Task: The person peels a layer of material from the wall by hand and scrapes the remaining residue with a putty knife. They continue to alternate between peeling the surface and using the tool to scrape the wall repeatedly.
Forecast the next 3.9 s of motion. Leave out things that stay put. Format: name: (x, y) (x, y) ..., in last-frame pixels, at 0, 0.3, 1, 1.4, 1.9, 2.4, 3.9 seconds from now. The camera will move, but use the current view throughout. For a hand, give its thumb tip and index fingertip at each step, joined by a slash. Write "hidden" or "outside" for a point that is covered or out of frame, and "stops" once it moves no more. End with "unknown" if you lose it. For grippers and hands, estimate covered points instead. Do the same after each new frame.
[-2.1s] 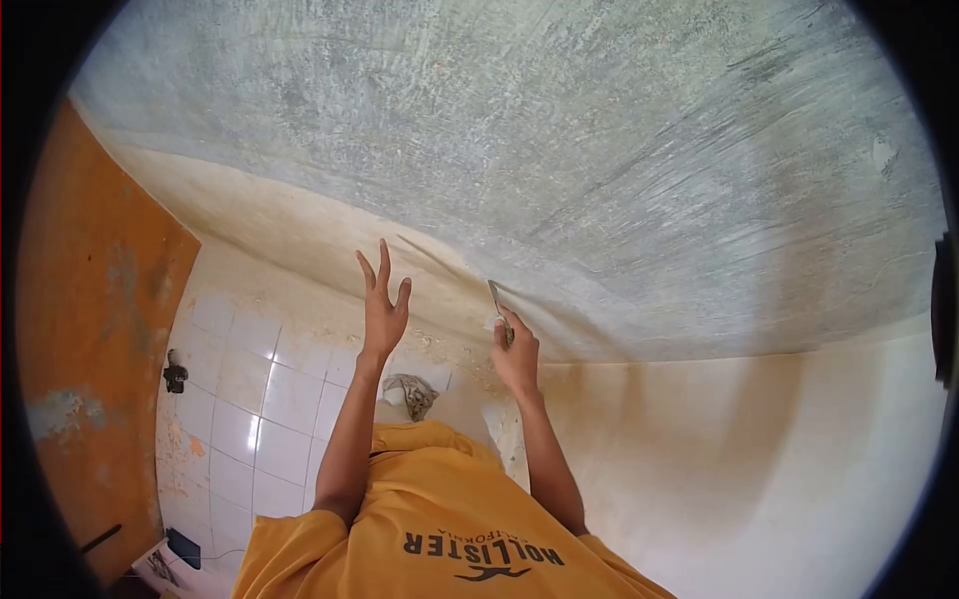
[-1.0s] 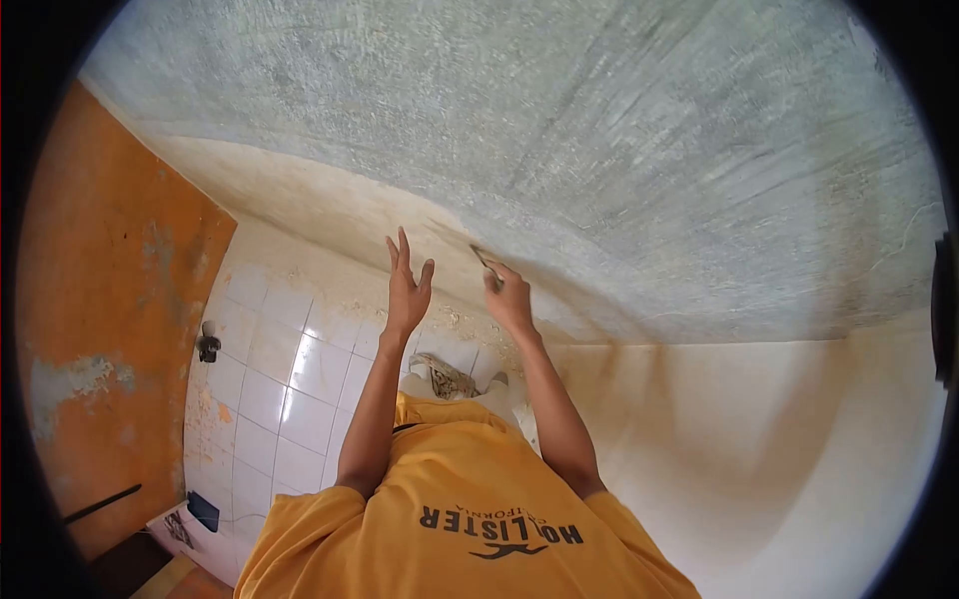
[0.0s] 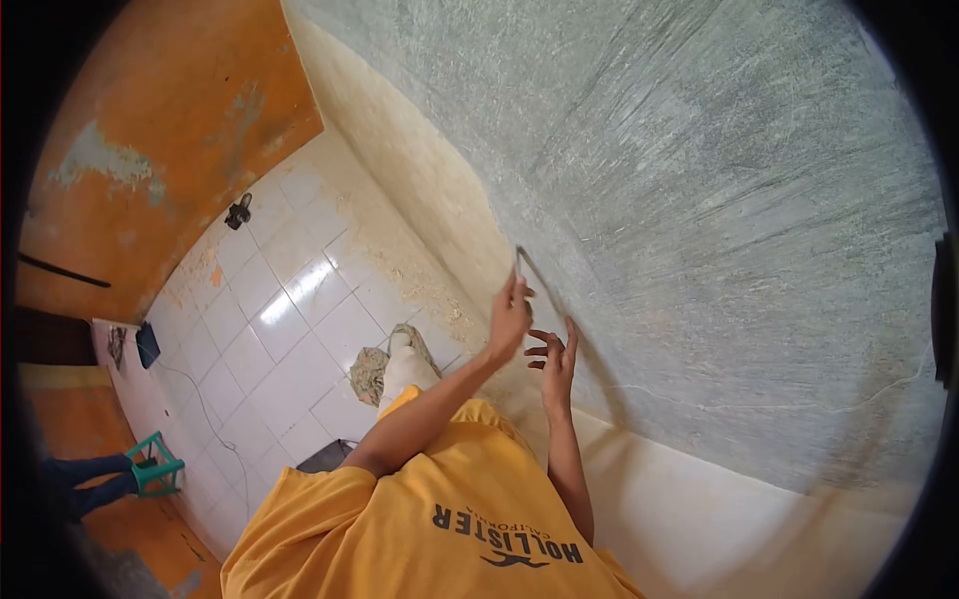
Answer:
green-handled putty knife: (518, 277) (509, 272) (498, 259) (495, 250) (477, 285) (441, 307) (456, 185)
left hand: (523, 278)/(521, 264) (509, 269)/(516, 268) (502, 260)/(506, 252) (499, 253)/(495, 241) (479, 264)/(470, 246) (427, 302)/(421, 267) (384, 130)/(401, 120)
right hand: (553, 335)/(567, 318) (554, 329)/(561, 313) (546, 316)/(553, 305) (543, 318)/(551, 305) (502, 294)/(496, 285) (438, 312)/(434, 309) (446, 177)/(454, 176)

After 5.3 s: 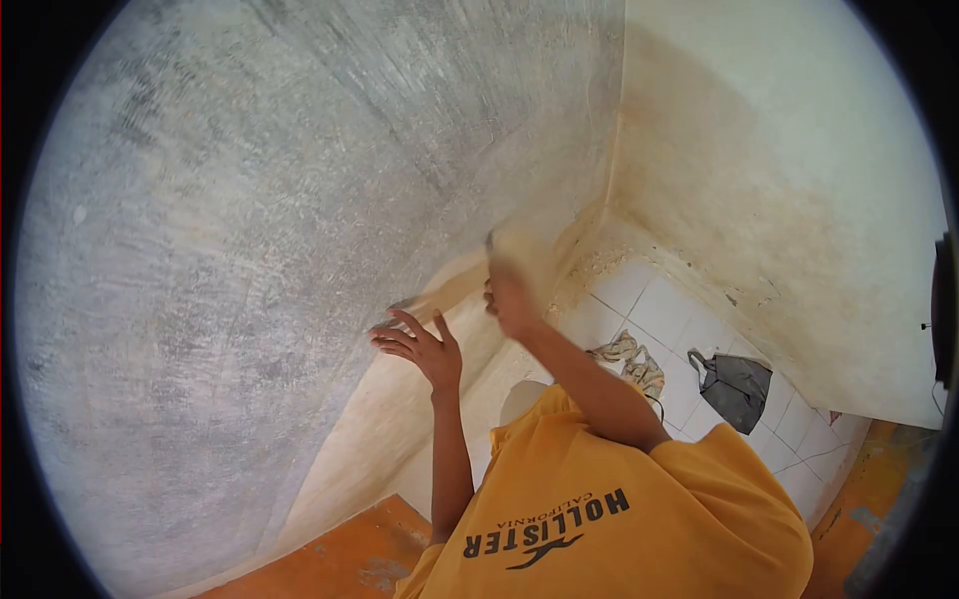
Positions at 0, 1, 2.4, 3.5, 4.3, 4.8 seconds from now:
green-handled putty knife: (493, 261) (517, 253) (510, 252) stops
right hand: (489, 263)/(487, 261) (516, 264)/(517, 246) (507, 256)/(500, 253) stops

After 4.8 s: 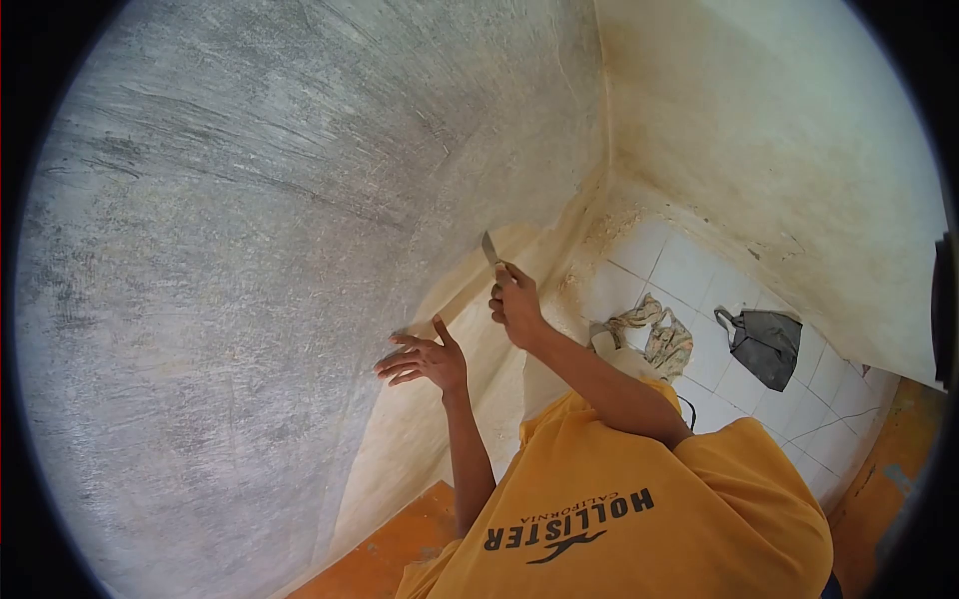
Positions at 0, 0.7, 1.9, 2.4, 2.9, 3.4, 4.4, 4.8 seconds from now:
green-handled putty knife: (496, 262) (511, 248) (500, 254) (504, 251) (498, 254) (500, 252) (501, 254) (511, 247)
left hand: (438, 318)/(387, 338) (443, 317)/(387, 343) (444, 318)/(390, 339) (448, 316)/(391, 338) (451, 319)/(394, 336) (455, 323)/(396, 335) stops
right hand: (496, 267)/(490, 269) (510, 248)/(504, 247) (497, 258)/(494, 266) (503, 253)/(498, 258) (501, 255)/(494, 261) (502, 254)/(493, 251) (505, 254)/(495, 257) (510, 248)/(508, 254)

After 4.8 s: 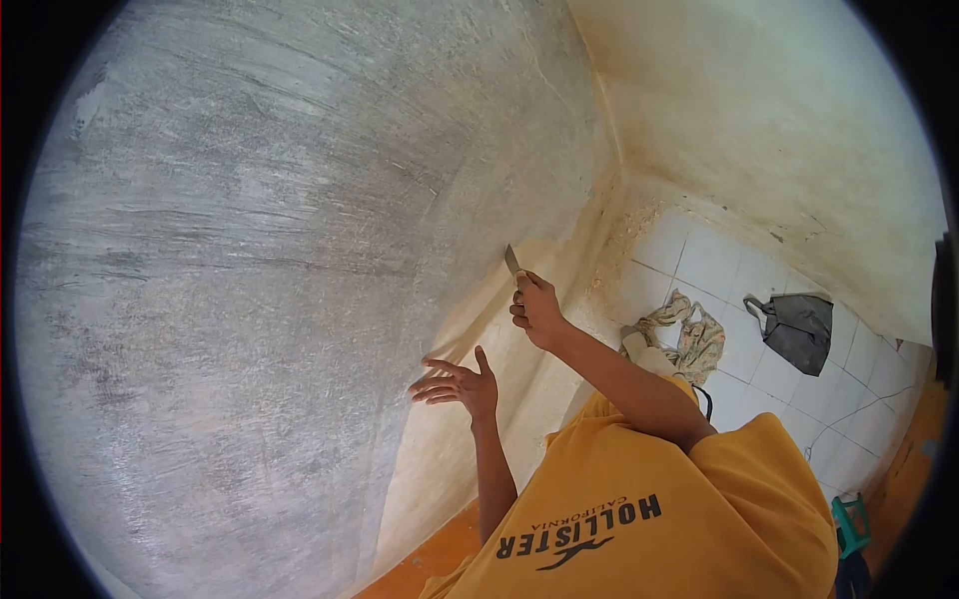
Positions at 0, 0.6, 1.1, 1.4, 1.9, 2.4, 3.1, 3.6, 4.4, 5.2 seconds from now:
green-handled putty knife: (517, 273) (516, 276) (525, 268) (525, 267) (538, 256) (534, 247) (478, 292) (470, 311) stops
left hand: (478, 347)/(418, 362) (477, 349)/(420, 362) (478, 350)/(421, 363) (479, 348)/(421, 363) (484, 338)/(426, 361) (487, 347)/(431, 356) (469, 402)/(414, 403) (460, 387)/(404, 403) (461, 376)/(417, 397) (456, 373)/(415, 403)
right hand: (516, 274)/(515, 280) (522, 273)/(518, 280) (525, 267)/(523, 273) (526, 269)/(528, 275) (537, 256)/(537, 263) (534, 256)/(533, 252) (485, 305)/(480, 290) (474, 319)/(464, 303) stops

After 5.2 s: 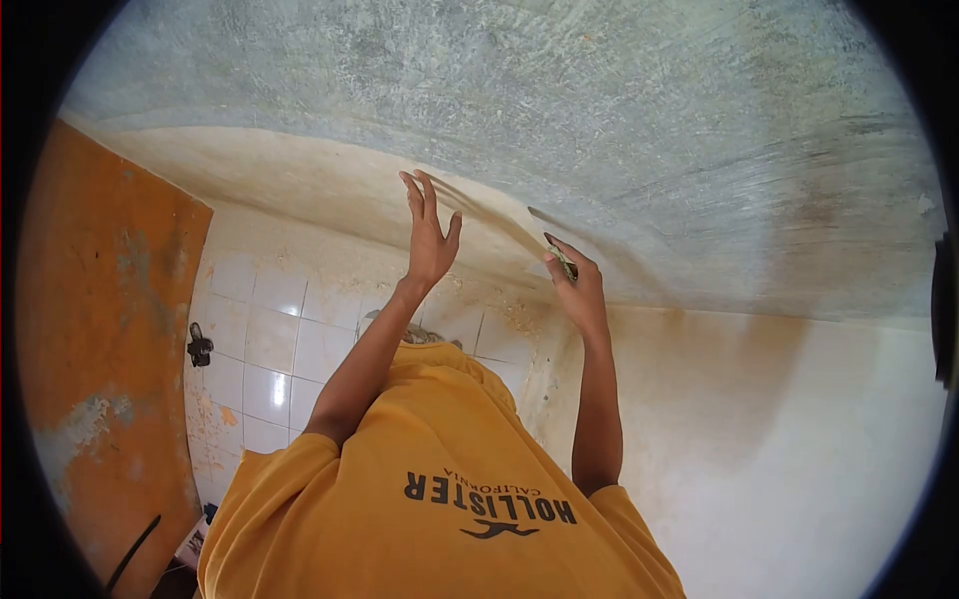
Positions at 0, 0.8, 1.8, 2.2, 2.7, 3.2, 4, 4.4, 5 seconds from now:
right hand: (550, 258)/(553, 240) (555, 258)/(558, 238) (545, 261)/(547, 243) (553, 262)/(556, 239) (550, 265)/(552, 246) (557, 266)/(559, 246) (558, 266)/(559, 251) (556, 266)/(560, 251) (566, 271)/(569, 252)

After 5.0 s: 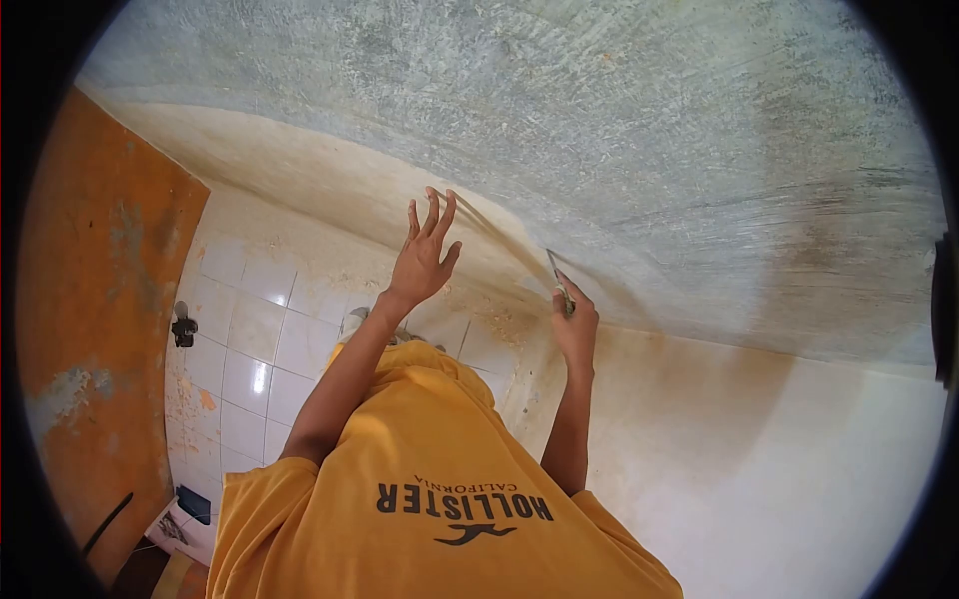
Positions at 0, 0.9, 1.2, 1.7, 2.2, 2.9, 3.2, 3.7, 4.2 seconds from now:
green-handled putty knife: (559, 279) (553, 283) (560, 284) (541, 263) (536, 260) (549, 267) (543, 270) stops
left hand: (457, 244)/(450, 191) (475, 246)/(454, 193) (473, 245)/(455, 193) (445, 235)/(429, 187) (449, 246)/(433, 195) (466, 257)/(454, 206) (464, 258)/(451, 209) unknown
right hand: (557, 292)/(562, 271) (554, 294)/(556, 277) (559, 293)/(562, 275) (541, 275)/(543, 254) (535, 276)/(537, 255) (545, 276)/(549, 259) (539, 281)/(542, 265) stops

